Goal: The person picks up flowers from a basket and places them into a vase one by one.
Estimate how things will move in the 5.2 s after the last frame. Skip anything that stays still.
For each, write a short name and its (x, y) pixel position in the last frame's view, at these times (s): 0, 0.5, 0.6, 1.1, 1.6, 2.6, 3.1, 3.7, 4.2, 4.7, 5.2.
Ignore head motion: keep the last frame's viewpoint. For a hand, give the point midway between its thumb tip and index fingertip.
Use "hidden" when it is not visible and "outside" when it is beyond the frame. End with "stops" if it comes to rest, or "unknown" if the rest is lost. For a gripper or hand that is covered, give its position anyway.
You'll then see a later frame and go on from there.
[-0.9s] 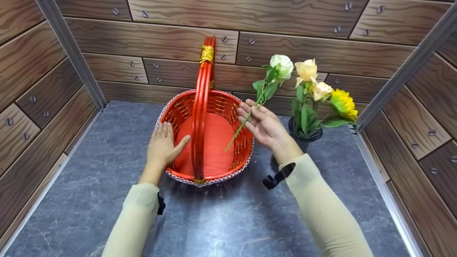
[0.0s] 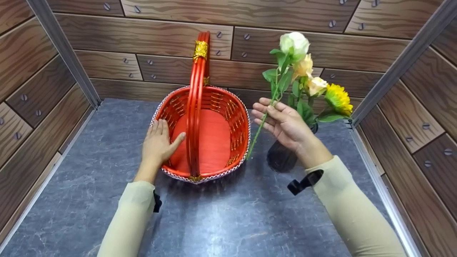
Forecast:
white rose with green stem: (279, 81) (302, 76) (311, 71) (341, 65) (352, 59) (327, 69) (322, 73) (311, 80) (296, 90) (295, 98) (295, 98)
right hand: (269, 108) (289, 107) (295, 105) (321, 93) (328, 88) (311, 101) (307, 107) (302, 113) (307, 117) (320, 126) (328, 138)

